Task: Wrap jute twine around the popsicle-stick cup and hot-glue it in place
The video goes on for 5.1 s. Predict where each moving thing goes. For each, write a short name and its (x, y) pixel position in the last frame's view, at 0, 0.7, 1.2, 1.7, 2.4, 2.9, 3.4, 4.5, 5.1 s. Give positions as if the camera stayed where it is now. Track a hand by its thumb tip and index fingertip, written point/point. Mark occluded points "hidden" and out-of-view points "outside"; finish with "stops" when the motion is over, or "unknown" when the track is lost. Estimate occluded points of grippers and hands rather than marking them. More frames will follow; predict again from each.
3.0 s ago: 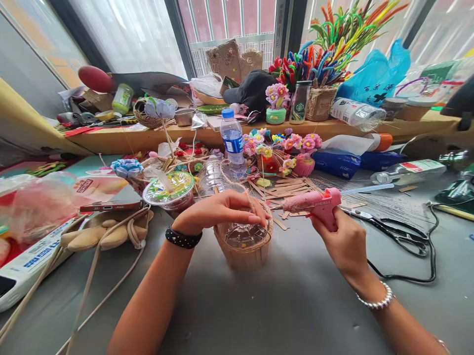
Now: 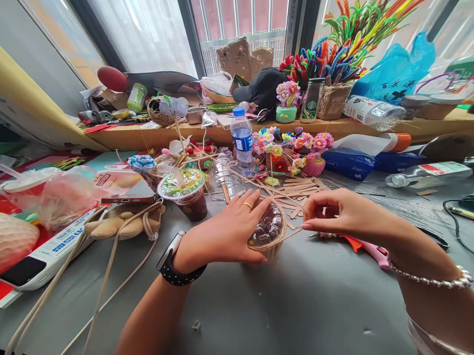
popsicle-stick cup: (265, 234) (261, 234) (260, 233) (262, 232) (258, 232) stops
jute twine: (295, 232) (289, 237) (284, 231) (286, 231) (280, 223) stops
left hand: (263, 262)/(271, 201) (244, 252)/(277, 206) (243, 252)/(277, 206) (265, 271)/(276, 203) (249, 250)/(276, 208) (245, 248)/(273, 213) (245, 248)/(273, 214) (276, 238)/(272, 203) (269, 244)/(277, 205)
right hand: (303, 225)/(309, 227) (295, 236)/(299, 238) (289, 231)/(294, 232) (290, 230)/(295, 231) (284, 226)/(290, 226) (281, 224)/(286, 224) (283, 219)/(288, 220) (286, 217)/(290, 219) (283, 220)/(288, 221)

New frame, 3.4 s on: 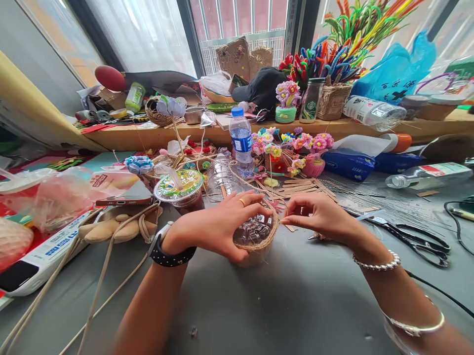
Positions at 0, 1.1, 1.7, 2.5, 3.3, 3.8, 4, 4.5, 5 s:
pink hot glue gun: (323, 237) (323, 237) (323, 237) (323, 237) (323, 237) (323, 237) (323, 237) (351, 233) (339, 220)
popsicle-stick cup: (255, 235) (254, 235) (254, 235) (254, 236) (252, 244) (250, 249) stops
jute twine: (278, 221) (281, 222) (280, 223) (280, 218) (283, 212) (294, 225) (294, 226) (291, 232) (278, 213)
left hand: (243, 252)/(272, 217) (275, 242)/(271, 205) (268, 248)/(276, 208) (271, 253)/(279, 212) (295, 238)/(281, 220) (295, 234)/(294, 232) (299, 227)/(291, 237) (293, 237)/(290, 241) (287, 235)/(283, 239)
right hand: (283, 222)/(287, 223) (285, 220)/(290, 222) (282, 223)/(287, 224) (283, 220)/(288, 222) (286, 212)/(287, 215) (311, 218)/(301, 224) (344, 218)/(345, 232) (340, 239)/(360, 246) (331, 230)/(343, 233)

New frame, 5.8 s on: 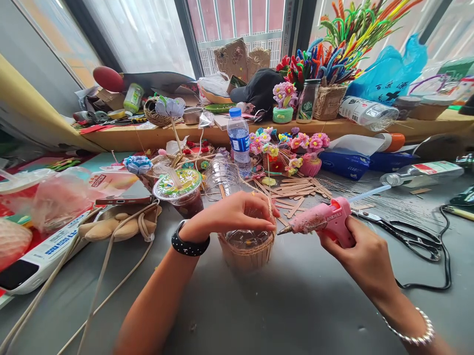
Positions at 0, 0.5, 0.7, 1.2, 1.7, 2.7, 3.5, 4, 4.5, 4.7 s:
pink hot glue gun: (327, 218) (328, 218) (328, 217) (329, 216) (329, 214) (324, 211) (351, 232) (353, 221) stops
popsicle-stick cup: (247, 244) (247, 244) (247, 244) (247, 244) (247, 244) (247, 244) (247, 244) (247, 244) (253, 234) (254, 233)
jute twine: (270, 207) (270, 206) (270, 206) (270, 206) (270, 205) (269, 201) (269, 202) (274, 211) (280, 232) (285, 233)
left hand: (276, 231)/(273, 233) (277, 231)/(273, 233) (277, 232)/(273, 234) (278, 232)/(273, 234) (278, 231)/(273, 233) (278, 231)/(276, 234) (276, 220)/(274, 226) (279, 219)/(276, 223) (275, 254)/(263, 203) (270, 257)/(260, 207)
right hand: (321, 231)/(341, 242) (322, 230)/(340, 240) (323, 230)/(343, 242) (324, 228)/(340, 239) (325, 227)/(340, 237) (318, 223)/(333, 233) (342, 231)/(358, 235) (270, 220)/(273, 217) (283, 226)/(292, 227) (291, 227)/(299, 229)

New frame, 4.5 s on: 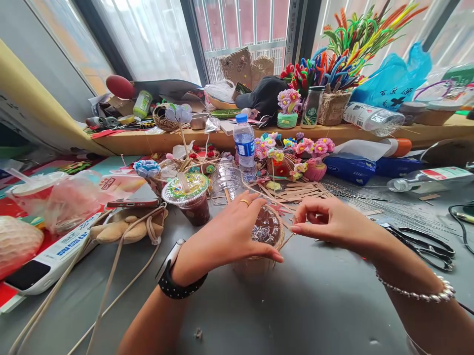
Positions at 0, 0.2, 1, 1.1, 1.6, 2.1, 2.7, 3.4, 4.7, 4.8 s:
jute twine: (288, 237) (293, 238) (286, 231) (285, 230) (284, 227) (284, 226) (285, 229) (282, 225) stops
left hand: (284, 260)/(271, 207) (279, 262)/(267, 211) (264, 262)/(279, 211) (264, 262)/(280, 211) (262, 264)/(280, 210) (273, 270)/(272, 200) (265, 268)/(276, 206) (249, 275)/(275, 216) (260, 269)/(279, 214) (258, 270)/(278, 215)
right hand: (291, 231)/(300, 232) (300, 233)/(308, 234) (290, 233)/(295, 232) (288, 232)/(294, 231) (286, 229)/(293, 229) (286, 229)/(293, 228) (287, 232)/(295, 232) (283, 227)/(291, 227) (280, 228)/(286, 231) (281, 230)/(286, 231)

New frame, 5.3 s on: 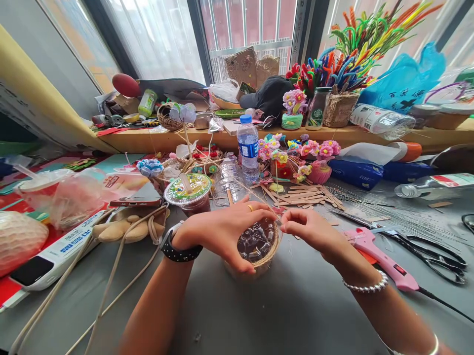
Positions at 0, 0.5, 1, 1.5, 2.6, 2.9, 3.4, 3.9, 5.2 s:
jute twine: (280, 226) (278, 226) (278, 225) (275, 217) (262, 201) (262, 201) (261, 201) (261, 201) (264, 198)
left hand: (253, 276)/(280, 222) (249, 283)/(285, 228) (246, 281)/(282, 229) (264, 223)/(266, 231) (242, 173)/(240, 183) (242, 176)/(242, 174) (229, 166)/(228, 185) (242, 182)/(241, 183) (237, 174)/(227, 187)

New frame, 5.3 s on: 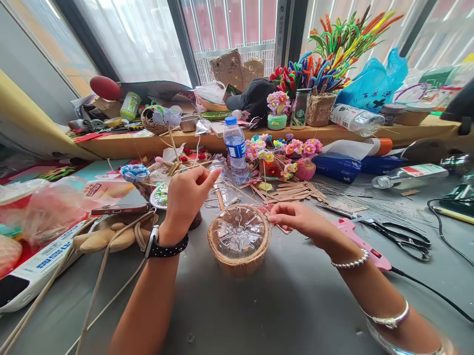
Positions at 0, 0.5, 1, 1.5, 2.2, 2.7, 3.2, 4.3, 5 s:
pink hot glue gun: (353, 234) (353, 234) (353, 234) (353, 234) (343, 234) (331, 227) (324, 235) stops
jute twine: (250, 197) (247, 199) (267, 214) (267, 210) (264, 204) (258, 209) (253, 212) stops
left hand: (220, 172)/(207, 191) (215, 181)/(218, 166) (260, 200)/(247, 217) (275, 218)/(265, 213) (274, 214)/(270, 219) (265, 224)/(260, 228) (259, 229)/(251, 236) (257, 224)/(251, 230) (254, 225)/(247, 230)
right hand: (270, 220)/(276, 224) (269, 220)/(275, 224) (270, 219)/(276, 224) (302, 204)/(300, 215) (339, 242)/(357, 248) (321, 240)/(339, 246) (318, 248)/(336, 263) (319, 247)/(335, 262) (325, 244)/(340, 261)

